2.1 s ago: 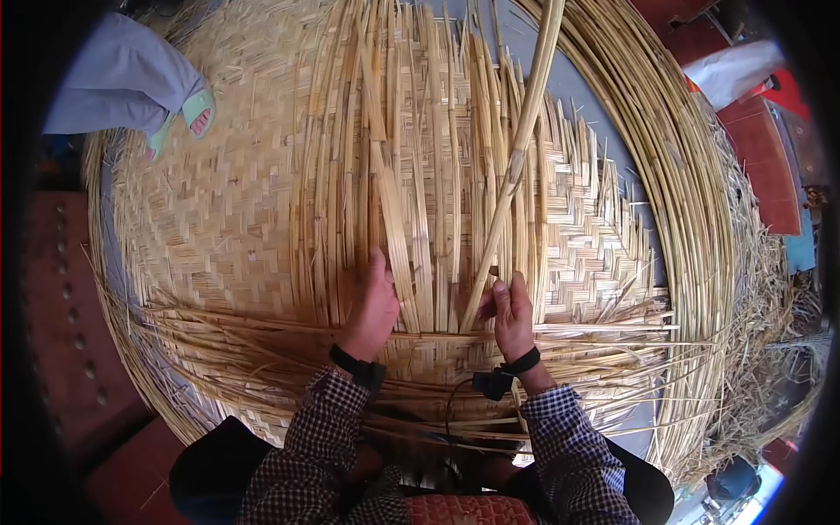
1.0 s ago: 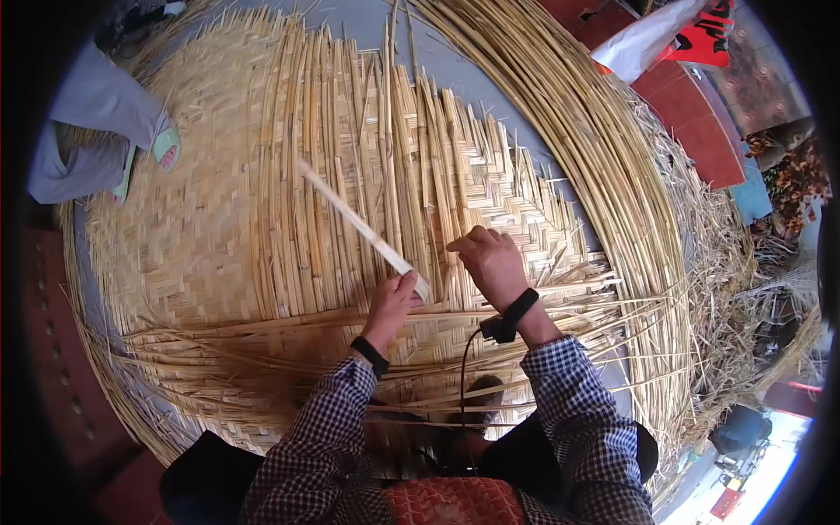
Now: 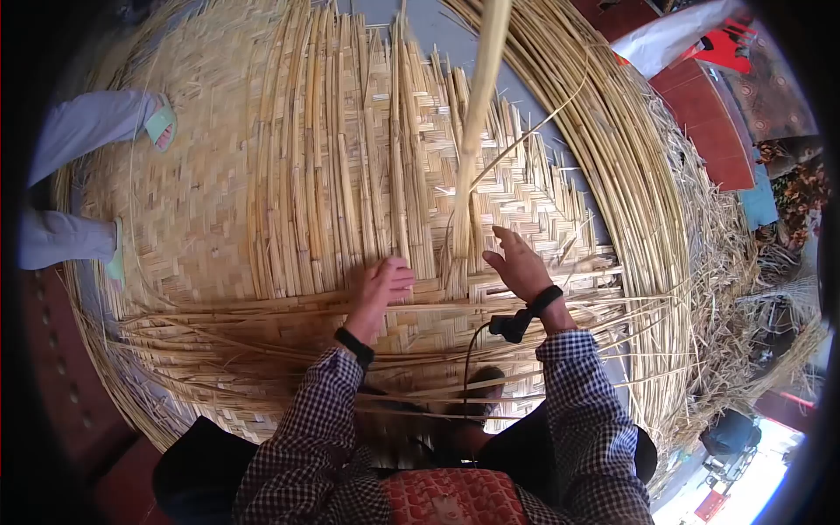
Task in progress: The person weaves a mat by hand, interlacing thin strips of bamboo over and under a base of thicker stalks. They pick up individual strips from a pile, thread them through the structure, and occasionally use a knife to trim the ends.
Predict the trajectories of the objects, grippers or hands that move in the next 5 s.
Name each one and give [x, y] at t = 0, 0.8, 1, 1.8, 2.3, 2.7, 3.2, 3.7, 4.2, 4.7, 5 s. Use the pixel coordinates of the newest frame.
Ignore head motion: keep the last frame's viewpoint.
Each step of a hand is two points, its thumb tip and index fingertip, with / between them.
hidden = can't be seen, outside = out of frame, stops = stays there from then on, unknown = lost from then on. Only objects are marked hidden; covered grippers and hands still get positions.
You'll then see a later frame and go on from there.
flat pale bamboo strip: [343, 258] [338, 299] [305, 310] [296, 312] hidden hidden hidden hidden hidden hidden hidden
long tan bamboo strip: hidden hidden hidden hidden [423, 399] [420, 222] [294, 90] [296, 103] [300, 117] [303, 132] [291, 131]
left hand: [393, 262]/[401, 266] [325, 298]/[324, 295] [341, 301]/[344, 296] [341, 302]/[339, 295] [285, 291]/[306, 284] [307, 271]/[309, 259] [293, 309]/[293, 300] [122, 480]/[120, 460] [113, 407]/[114, 396] [250, 282]/[248, 279] [247, 299]/[245, 293]
right hand: [482, 264]/[490, 242] [511, 279]/[518, 274] [504, 280]/[508, 271] [514, 276]/[514, 273] [347, 316]/[331, 306] [340, 308]/[346, 303] [338, 302]/[330, 288] [291, 320]/[279, 304] [298, 298]/[299, 293] [283, 285]/[287, 273] [281, 283]/[274, 271]

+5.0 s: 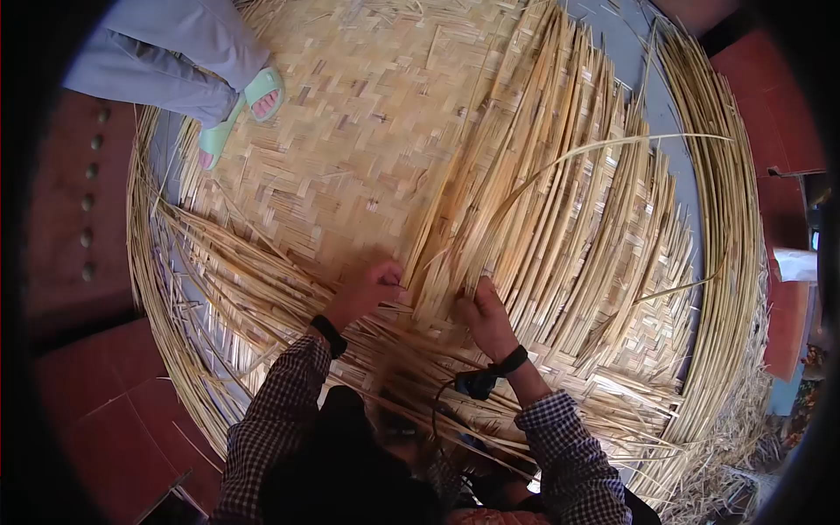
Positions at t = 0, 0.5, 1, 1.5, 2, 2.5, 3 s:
long tan bamboo strip: [564, 157] [468, 80] hidden hidden hidden hidden hidden
left hand: [405, 288]/[401, 278] [415, 256]/[429, 251] [365, 269]/[363, 260] [185, 311]/[191, 317] [177, 354]/[180, 356] [215, 381]/[226, 370] [379, 436]/[390, 424]
right hand: [465, 299]/[459, 280] [439, 311]/[433, 293] [469, 316]/[468, 292] [474, 364]/[473, 345] [472, 451]/[471, 445] [488, 456]/[485, 448] [486, 475]/[488, 473]

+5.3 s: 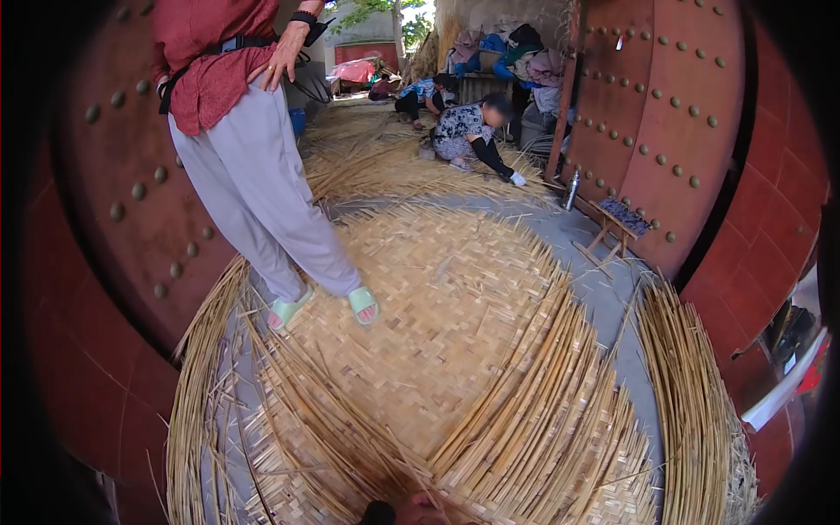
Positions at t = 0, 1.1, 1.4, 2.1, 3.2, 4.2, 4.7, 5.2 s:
thin pale bamboo strip: hidden hidden [395, 387] [396, 470] [289, 457] hidden hidden [441, 428]

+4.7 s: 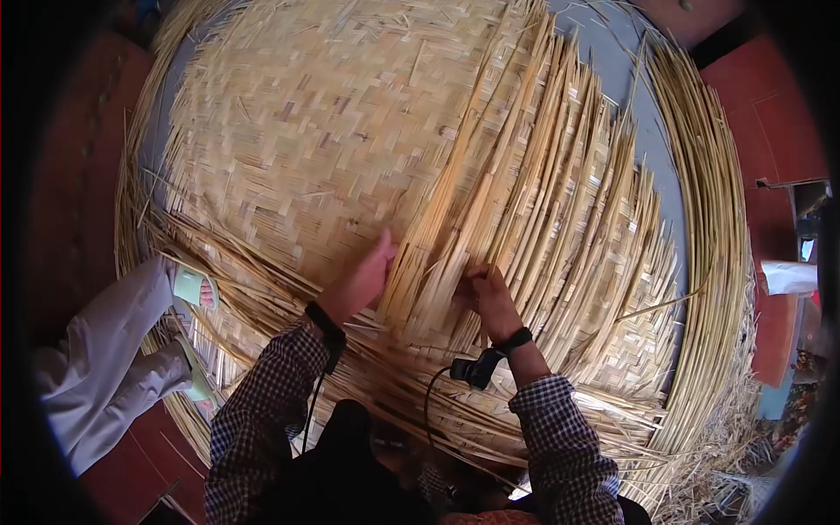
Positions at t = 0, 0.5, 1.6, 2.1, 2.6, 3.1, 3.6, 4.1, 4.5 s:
left hand: [401, 247]/[420, 260] [355, 264]/[359, 258] [354, 287]/[361, 287] [372, 301]/[375, 297] unknown
right hand: [475, 274]/[467, 271] [463, 318]/[462, 300] [495, 357]/[498, 355] [451, 342]/[460, 335] [489, 438]/[494, 417] [464, 414]/[473, 396] [479, 442]/[488, 429] [496, 446]/[500, 435] [480, 454]/[482, 444]

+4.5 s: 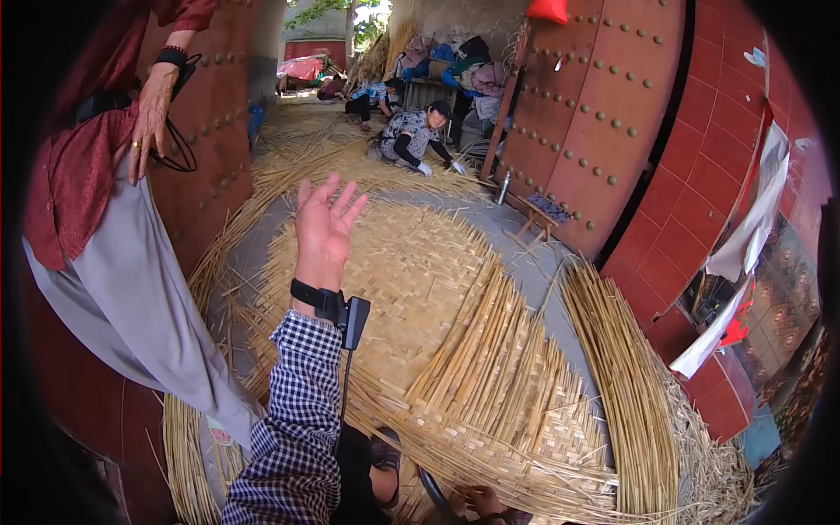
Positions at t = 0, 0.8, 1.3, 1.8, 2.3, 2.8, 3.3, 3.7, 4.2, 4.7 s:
long tapered pale bamboo strip: hidden hidden hidden [545, 438] [423, 320] [441, 329] [518, 348] [500, 434] [497, 441] [500, 447]
left hand: [334, 185]/[308, 184] [361, 187]/[313, 167] [372, 204]/[337, 178] [475, 419]/[470, 399] [439, 370]/[445, 384] [462, 375]/[462, 388] [456, 422]/[450, 399] [475, 434]/[473, 422] [435, 453]/[438, 451] [427, 466]/[426, 468]
right hand: [467, 497]/[467, 492] [472, 496]/[471, 491] [478, 473]/[476, 473] [515, 426]/[511, 424] [474, 385]/[477, 385] [465, 400]/[466, 396] [494, 396]/[502, 390] [558, 442]/[554, 439] [530, 461]/[525, 457] [524, 464]/[522, 459]

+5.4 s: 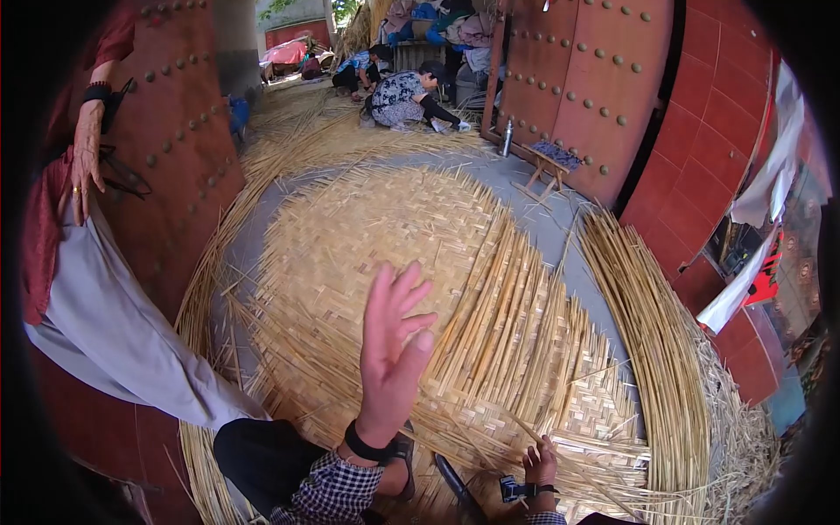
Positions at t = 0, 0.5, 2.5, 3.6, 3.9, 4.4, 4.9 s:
long tapered pale bamboo strip: [525, 428] [521, 424] [433, 319] [527, 303] [528, 341] [549, 318] [510, 309]
left hand: [435, 339]/[414, 284] [456, 455]/[465, 427] [481, 381]/[486, 386] [510, 379]/[500, 373] [533, 380]/[536, 392] [547, 393]/[555, 394] [538, 383]/[534, 395]
right hand: [546, 446]/[546, 439] [541, 442]/[542, 433] [512, 408]/[511, 401] [563, 398]/[564, 392] [576, 380]/[578, 375] [592, 379]/[600, 374] [541, 392]/[553, 387]

